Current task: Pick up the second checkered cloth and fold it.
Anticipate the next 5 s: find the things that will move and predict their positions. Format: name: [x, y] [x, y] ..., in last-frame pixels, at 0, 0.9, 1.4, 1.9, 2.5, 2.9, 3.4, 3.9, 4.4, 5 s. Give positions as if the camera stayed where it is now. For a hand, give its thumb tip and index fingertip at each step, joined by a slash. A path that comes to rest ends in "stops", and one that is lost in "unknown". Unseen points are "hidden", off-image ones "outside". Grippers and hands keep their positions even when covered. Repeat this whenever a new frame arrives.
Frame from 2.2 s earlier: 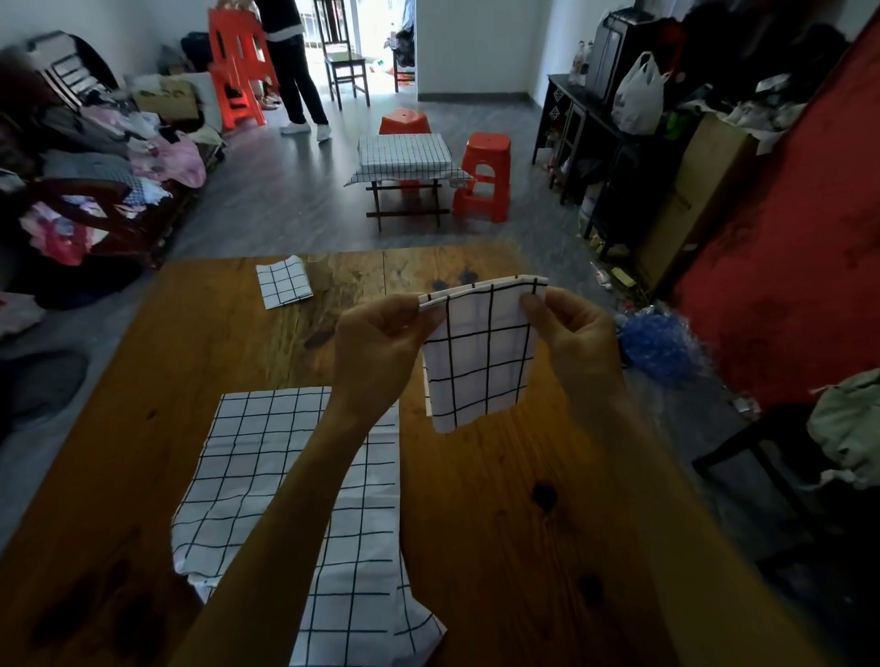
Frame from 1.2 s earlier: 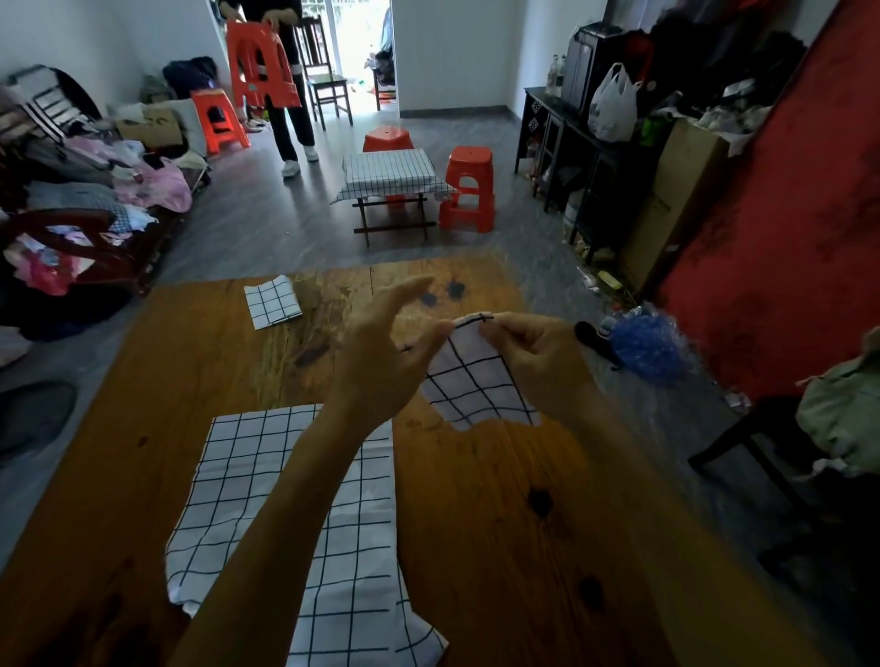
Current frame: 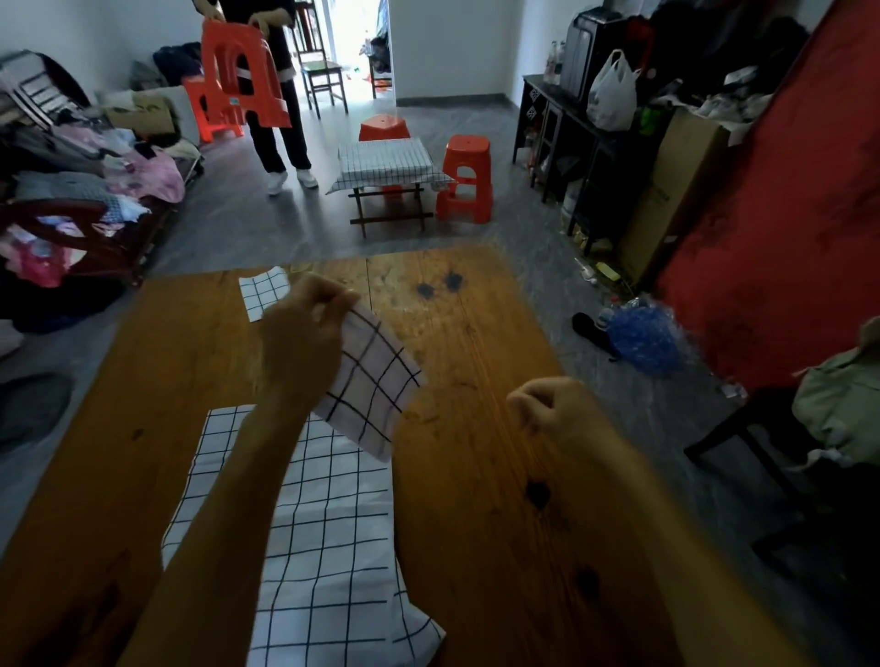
white checkered cloth: [369, 382] [360, 394] [414, 427] [491, 495] outside outside outside [727, 284] [669, 190] [549, 159]
left hand: [348, 289]/[341, 292] [364, 315]/[359, 317] [350, 421]/[335, 388] [443, 495]/[446, 491] outside outside outside/[879, 343] [742, 263]/[726, 250] [687, 168]/[667, 162] [548, 148]/[542, 141]
right hand: [510, 397]/[510, 413] [476, 372]/[467, 364] [440, 410]/[438, 413] [535, 494]/[528, 480] outside outside outside [770, 256]/[761, 252] [700, 164]/[701, 159] [569, 131]/[563, 123]

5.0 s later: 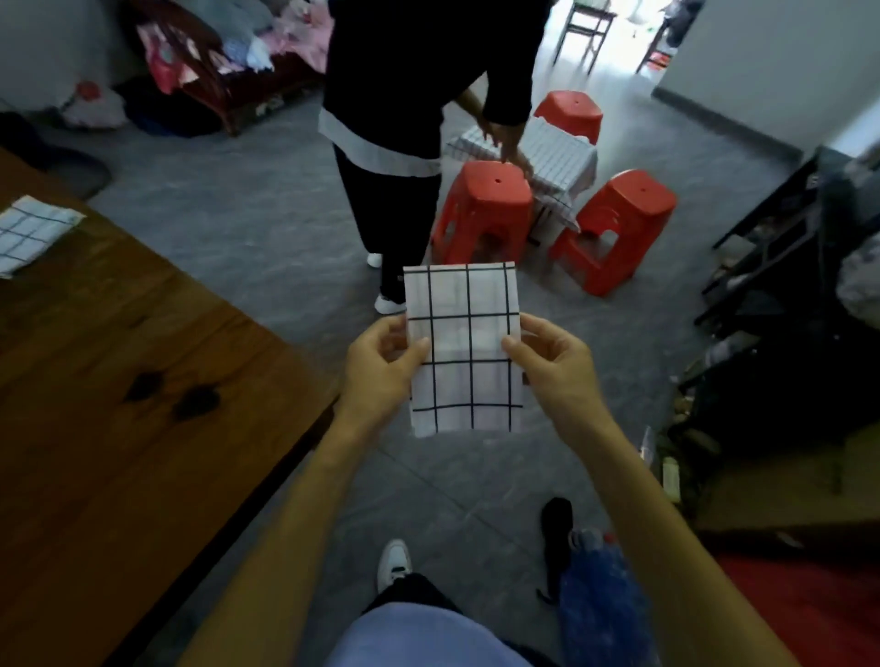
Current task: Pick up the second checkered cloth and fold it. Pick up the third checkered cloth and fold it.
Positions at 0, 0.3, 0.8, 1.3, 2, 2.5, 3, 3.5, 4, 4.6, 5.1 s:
white checkered cloth: [463, 348] [410, 270] [345, 182] [229, 190] [92, 248] [103, 281] stops
left hand: [427, 337]/[424, 317] [379, 256]/[370, 239] [329, 176]/[320, 167] [212, 197]/[200, 187] [81, 259]/[68, 247] [69, 296]/[55, 322] outside [377, 399]/[371, 550] outside unknown
right hand: [502, 338]/[506, 312] [440, 239]/[435, 222] [365, 138]/[351, 131] [224, 138]/[203, 133] [56, 202]/[39, 211] [52, 253]/[34, 264] outside [273, 384]/[203, 464] outside unknown

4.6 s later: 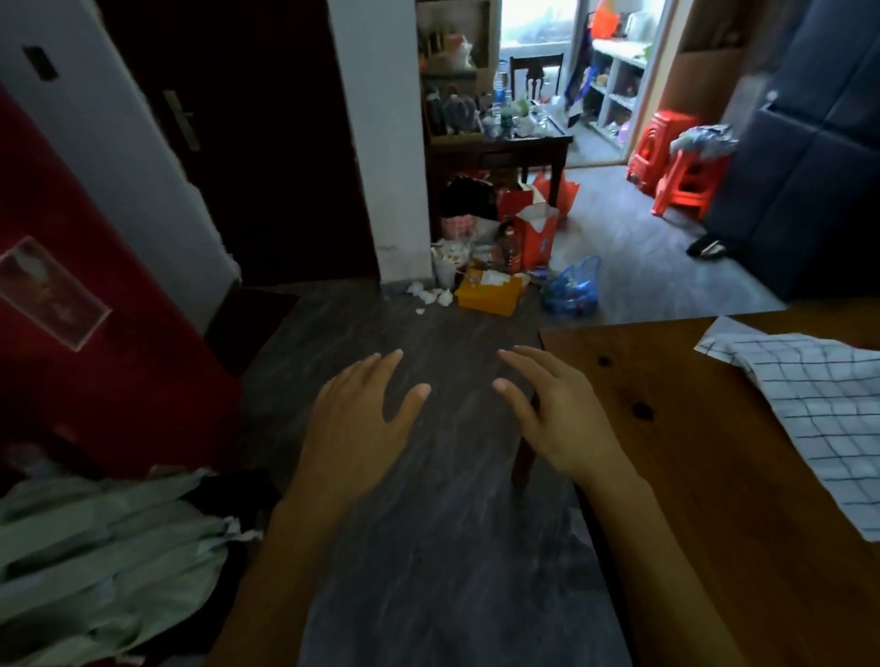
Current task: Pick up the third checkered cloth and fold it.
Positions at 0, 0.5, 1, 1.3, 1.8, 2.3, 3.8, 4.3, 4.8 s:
white checkered cloth: [822, 406] [822, 406] [822, 406] [822, 406] [822, 406] [822, 406] outside [867, 369] [844, 361]
left hand: [423, 385]/[398, 345] [362, 249]/[369, 242] [442, 202]/[452, 198] [513, 169]/[523, 165] [591, 165]/[607, 165] [648, 181]/[670, 186] [802, 291]/[825, 306] [838, 276]/[835, 291] outside
right hand: [498, 382]/[500, 353] [415, 252]/[430, 239] [478, 211]/[493, 205] [536, 183]/[548, 178] [610, 174]/[628, 175] [652, 196]/[666, 204] [803, 306]/[816, 311] [818, 278]/[840, 288] [843, 254]/[845, 281]

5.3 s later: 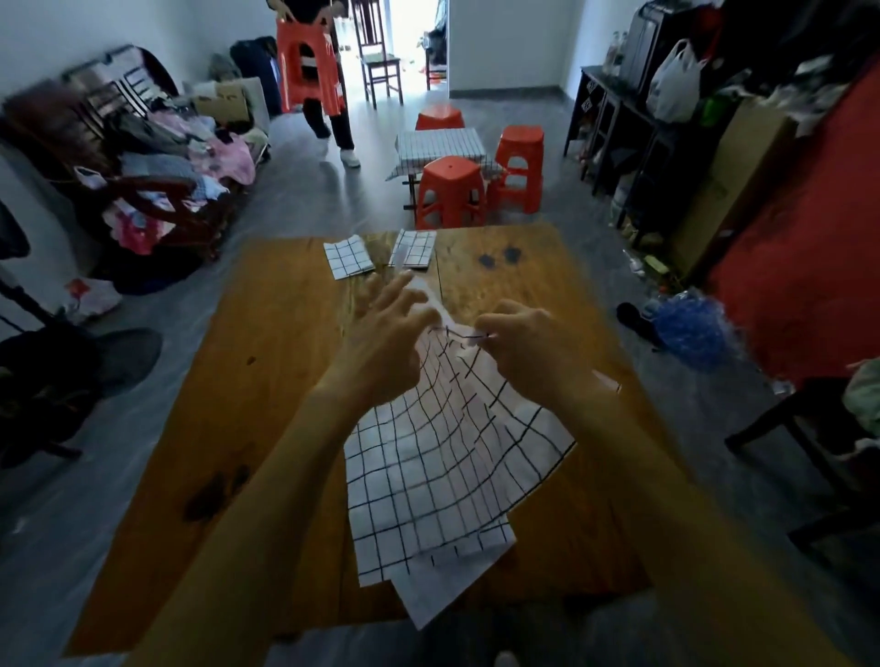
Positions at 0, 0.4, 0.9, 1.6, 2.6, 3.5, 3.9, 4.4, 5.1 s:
white checkered cloth: [461, 419] [493, 389] [507, 323] [523, 423] [504, 419] [501, 426] [507, 417] stops
left hand: [411, 345]/[435, 317] [429, 263]/[429, 268] [419, 251]/[417, 242] [445, 456]/[453, 448] [446, 364]/[447, 354] [499, 428]/[489, 403] [502, 422]/[490, 400] [483, 438]/[470, 409] [488, 437]/[481, 415]
right hand: [474, 338]/[467, 334] [553, 306]/[553, 308] [607, 249]/[607, 242] [629, 480]/[612, 466] [554, 379]/[566, 384] [547, 390]/[556, 393] [551, 396]/[563, 379] [549, 465]/[566, 438] [514, 437]/[528, 413]

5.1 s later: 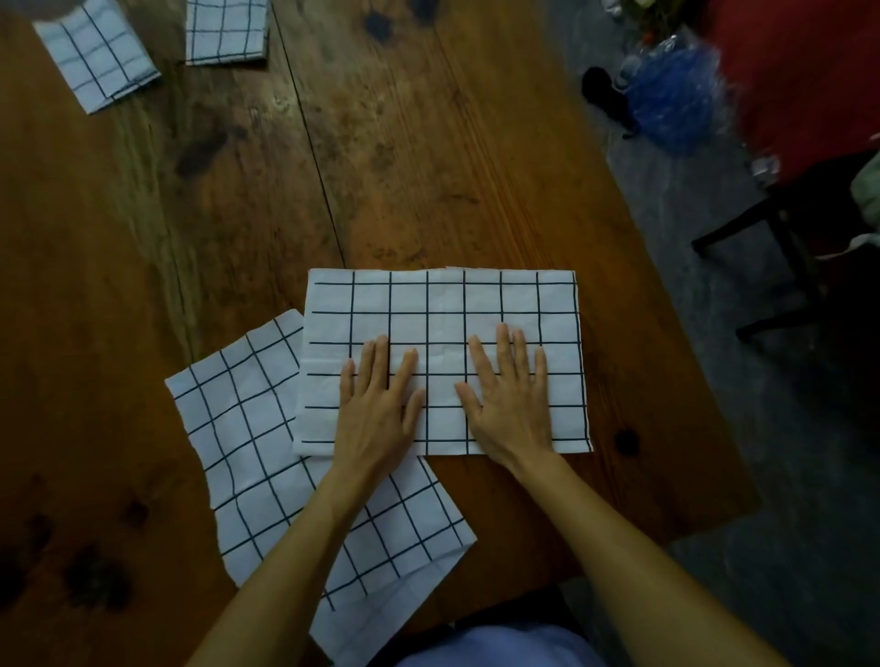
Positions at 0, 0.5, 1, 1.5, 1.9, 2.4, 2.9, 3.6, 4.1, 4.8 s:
white checkered cloth: [443, 362] [443, 362] [443, 362] [443, 362] [443, 362] [443, 362] [443, 362] [443, 362] [445, 369] [457, 415]
left hand: [421, 388]/[406, 348] [417, 387]/[394, 340] [404, 389]/[375, 340] [467, 386]/[458, 341] [358, 379]/[330, 334] [385, 397]/[359, 348] [422, 384]/[402, 336] [433, 470]/[426, 433] [431, 438]/[427, 428] [407, 440]/[421, 449]
right hand: [460, 380]/[478, 333] [453, 386]/[462, 341] [434, 383]/[440, 332] [475, 367]/[483, 327] [474, 369]/[482, 327] [482, 369]/[488, 329] [453, 378]/[459, 337] [458, 453]/[455, 405] [462, 441]/[455, 419] [531, 393]/[485, 367]

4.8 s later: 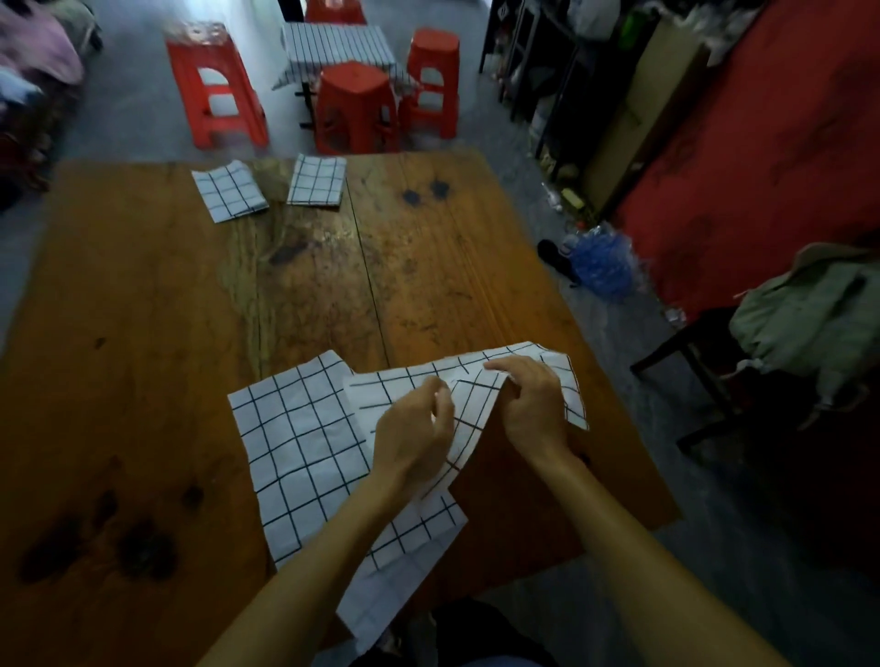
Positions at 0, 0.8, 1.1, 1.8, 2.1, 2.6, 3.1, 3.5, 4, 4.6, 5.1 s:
white checkered cloth: [467, 396] [493, 405] [497, 394] [506, 363] [503, 362] [506, 346] [518, 336] [517, 348] [496, 333] [506, 328] [509, 324]
left hand: [446, 386]/[450, 400] [440, 387]/[450, 391] [415, 369]/[404, 361] [495, 324]/[502, 314] [502, 318]/[504, 304] [487, 314]/[499, 302] [482, 328]/[484, 341] [520, 318]/[525, 307] [473, 274]/[476, 270] [467, 263]/[467, 257] [476, 271]/[472, 259]
right hand: [514, 381]/[486, 362] [543, 350]/[537, 333] [555, 337]/[555, 317] [547, 310]/[525, 300] [531, 304]/[529, 297] [550, 282]/[555, 277] [567, 267]/[565, 267] [534, 284]/[535, 282] [555, 286]/[557, 285] [599, 269]/[598, 262] [607, 267]/[598, 260]

